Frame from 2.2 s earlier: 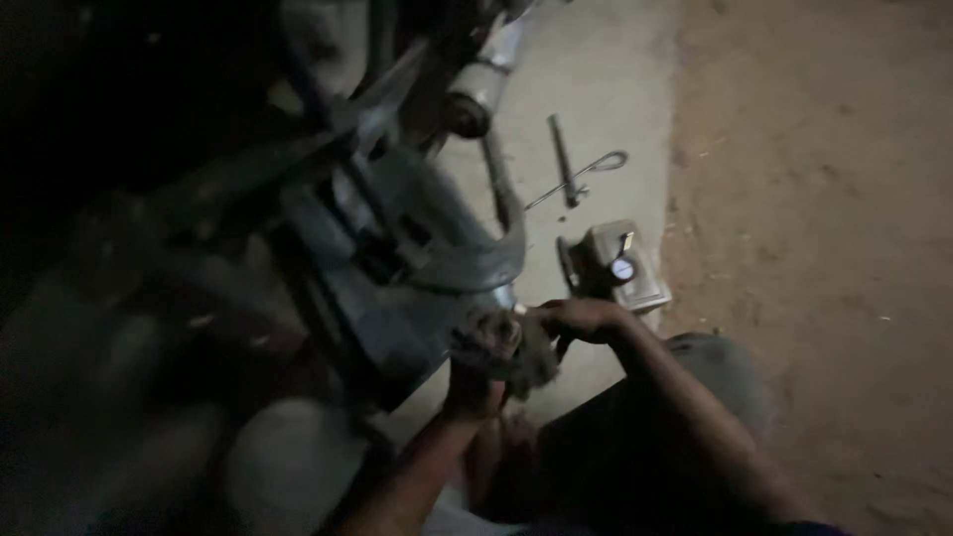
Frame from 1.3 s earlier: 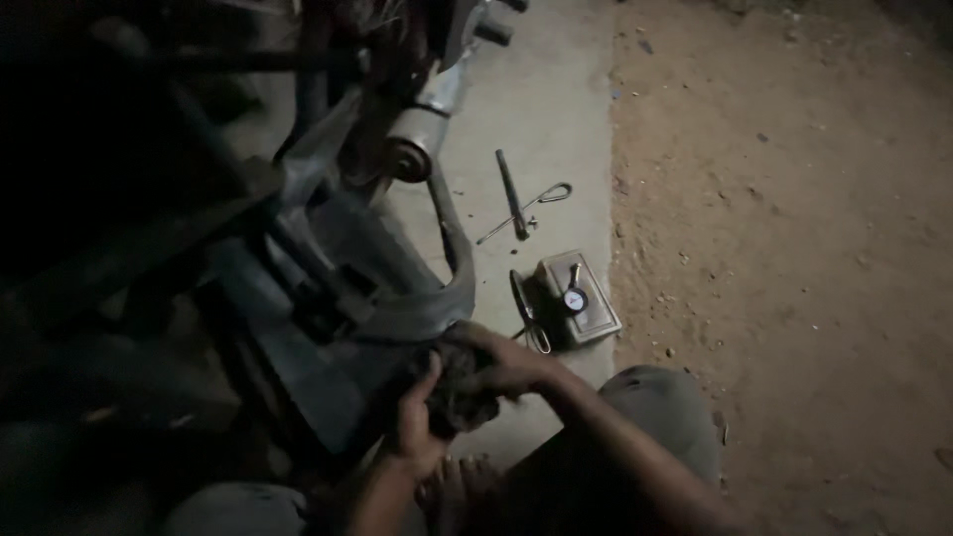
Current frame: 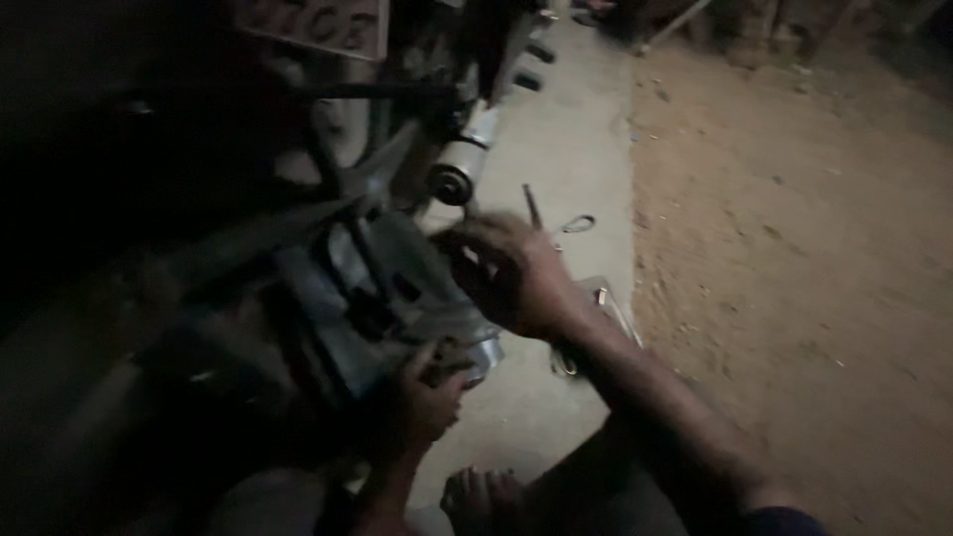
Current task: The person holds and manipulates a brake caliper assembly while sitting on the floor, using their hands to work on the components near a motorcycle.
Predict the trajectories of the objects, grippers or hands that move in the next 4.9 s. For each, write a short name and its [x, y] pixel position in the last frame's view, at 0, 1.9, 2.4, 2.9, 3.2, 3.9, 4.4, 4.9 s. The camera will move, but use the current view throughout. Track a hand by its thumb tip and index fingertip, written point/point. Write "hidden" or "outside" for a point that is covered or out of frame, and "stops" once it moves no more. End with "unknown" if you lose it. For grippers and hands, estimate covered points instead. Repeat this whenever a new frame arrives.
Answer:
dark dirty rag: [444, 362] hidden hidden [128, 56] [142, 32] hidden hidden [481, 372]
metal T-handle press screw: [298, 112] hidden hidden [289, 100] [285, 97] [293, 93] [297, 93] [286, 106]

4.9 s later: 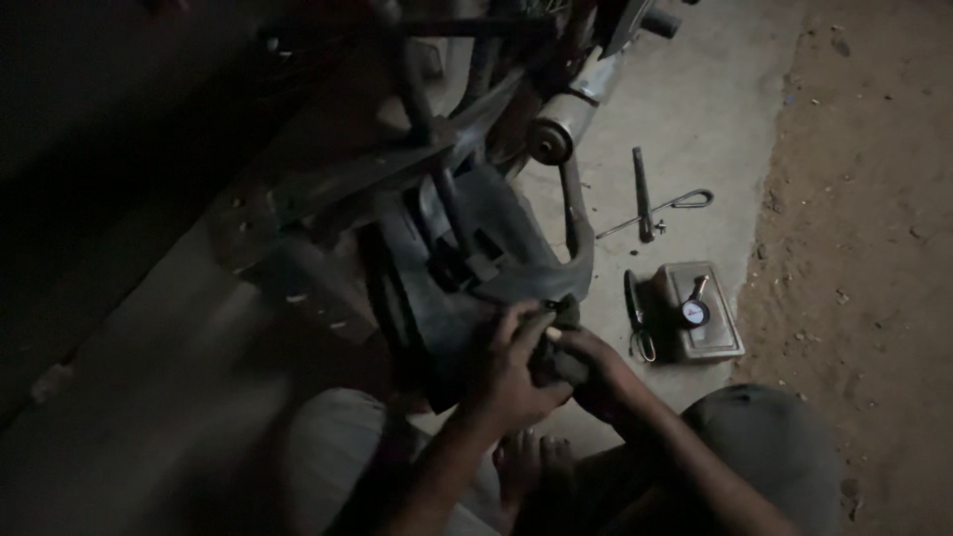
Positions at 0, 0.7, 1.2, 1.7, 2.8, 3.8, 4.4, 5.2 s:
dark dirty rag: [555, 345] [577, 344] [572, 347] [573, 346] [530, 349] [549, 348] [544, 355] [545, 357]
left hand: [563, 366]/[545, 312] [450, 183]/[406, 175] [466, 230]/[438, 224] [462, 235]/[448, 236] [506, 348]/[510, 323] [477, 252]/[441, 204] [528, 310]/[510, 276] [502, 273]/[450, 224]
right hand: [571, 328]/[541, 329] [585, 316]/[571, 322] [583, 316]/[564, 317] [586, 316]/[575, 319] [541, 353]/[537, 315] [568, 333]/[557, 313] [567, 351]/[561, 320] [565, 345]/[556, 320]

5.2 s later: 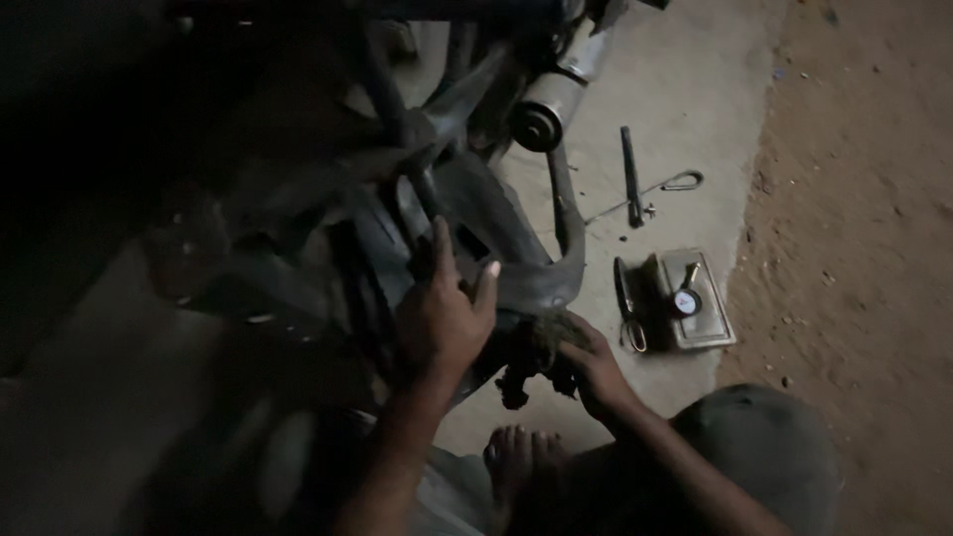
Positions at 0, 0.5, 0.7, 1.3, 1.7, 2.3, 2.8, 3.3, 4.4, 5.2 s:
dark dirty rag: [536, 354] [555, 336] [537, 340] [518, 340] [529, 354] [540, 346] [541, 342] [551, 348] [507, 352] [591, 297]
left hand: [490, 273]/[432, 222] [559, 345]/[527, 306] [543, 332]/[529, 322] [504, 309]/[486, 305] [511, 322]/[512, 322] [445, 216]/[418, 213] [449, 189]/[408, 197] [543, 287]/[499, 245] [474, 317]/[504, 316] [537, 344]/[527, 330]
right hand: [557, 341]/[546, 314] [571, 339]/[561, 308] [561, 347]/[548, 313] [517, 367]/[533, 305] [533, 358]/[529, 337] [551, 337]/[541, 313] [558, 333]/[549, 309] [568, 340]/[559, 307] [504, 377]/[503, 298] [602, 285]/[596, 268]

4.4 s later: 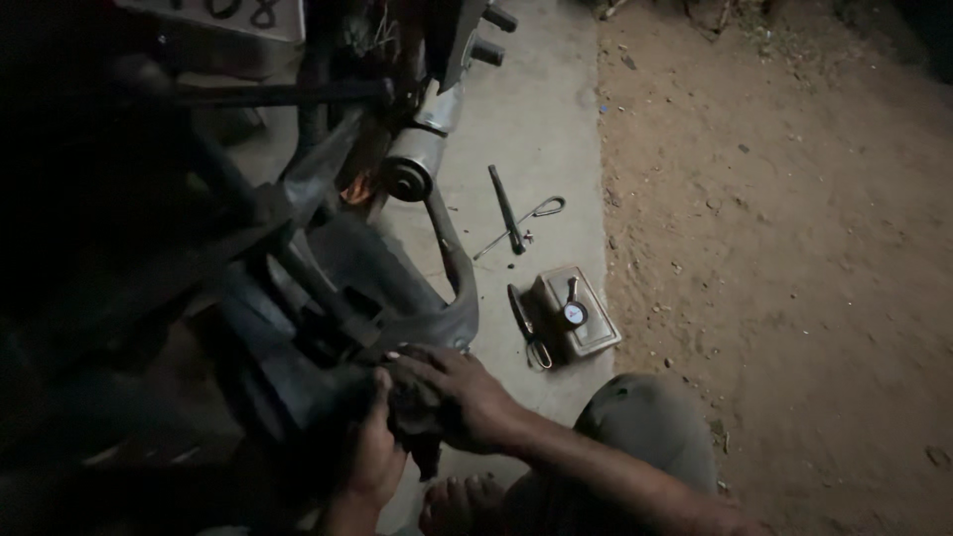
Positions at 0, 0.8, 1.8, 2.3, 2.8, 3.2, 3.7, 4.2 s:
dark dirty rag: [415, 406] [486, 330] [456, 352] [449, 359] [445, 360] [448, 363] [449, 358] [442, 356]
left hand: [375, 378]/[408, 369] [446, 389]/[433, 377] [446, 389]/[431, 376] [365, 340]/[332, 303] [283, 330]/[279, 333] [299, 292]/[225, 273] [280, 289]/[264, 296] [323, 333]/[274, 279]
right hand: [416, 434]/[399, 353] [493, 318]/[485, 302] [451, 355]/[435, 311] [446, 355]/[439, 328] [461, 357]/[440, 327] [460, 372]/[432, 332] [447, 334]/[450, 324] [458, 363]/[433, 325]

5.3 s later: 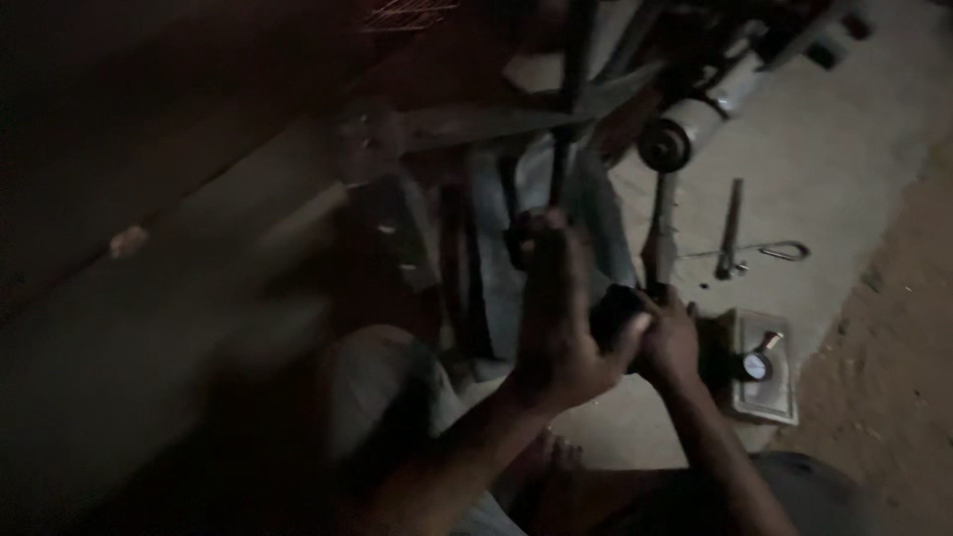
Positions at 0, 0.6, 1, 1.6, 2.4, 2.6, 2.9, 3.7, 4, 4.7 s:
dark dirty rag: [618, 317] [622, 329] [610, 328] [619, 332] [623, 332] [637, 338] [636, 344] [616, 341] stops
left hand: [636, 317]/[560, 238] [478, 266]/[392, 231] [449, 263]/[419, 275] [568, 313]/[552, 300] [610, 353]/[616, 283] [620, 350]/[625, 311] [617, 340]/[622, 319] [525, 272]/[513, 276] [518, 259]/[510, 256] [530, 197]/[484, 156]
right hand: [621, 313]/[626, 284] [633, 321]/[631, 288] [638, 314]/[630, 309] [619, 326]/[627, 296] [623, 326]/[631, 291] [641, 322]/[650, 289] [638, 315]/[643, 294] [614, 332]/[613, 304] [625, 327]/[616, 302] [609, 339]/[617, 296]

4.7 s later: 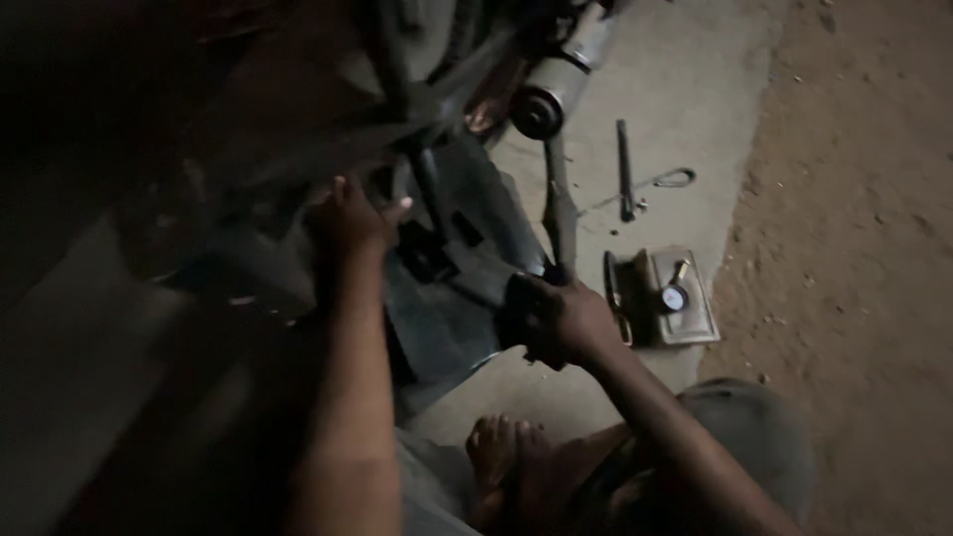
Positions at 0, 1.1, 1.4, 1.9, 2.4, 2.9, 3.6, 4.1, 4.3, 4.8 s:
dark dirty rag: [530, 317] [525, 318] [525, 316] [530, 314] [541, 319] [542, 317] [540, 328] [523, 324] [510, 316] [547, 328]
left hand: [411, 196]/[351, 165] [402, 192]/[347, 167] [377, 196]/[341, 176] [397, 275]/[370, 242] [527, 348]/[516, 296] [522, 348]/[515, 296] [557, 369]/[534, 288] [507, 325]/[495, 297] [501, 320]/[492, 290] [534, 366]/[536, 332]
right hand: [526, 320]/[522, 275] [520, 319]/[519, 280] [520, 316]/[518, 277] [524, 314]/[527, 277] [530, 316]/[525, 276] [532, 319]/[526, 272] [531, 309]/[537, 281] [552, 275]/[539, 279] stops

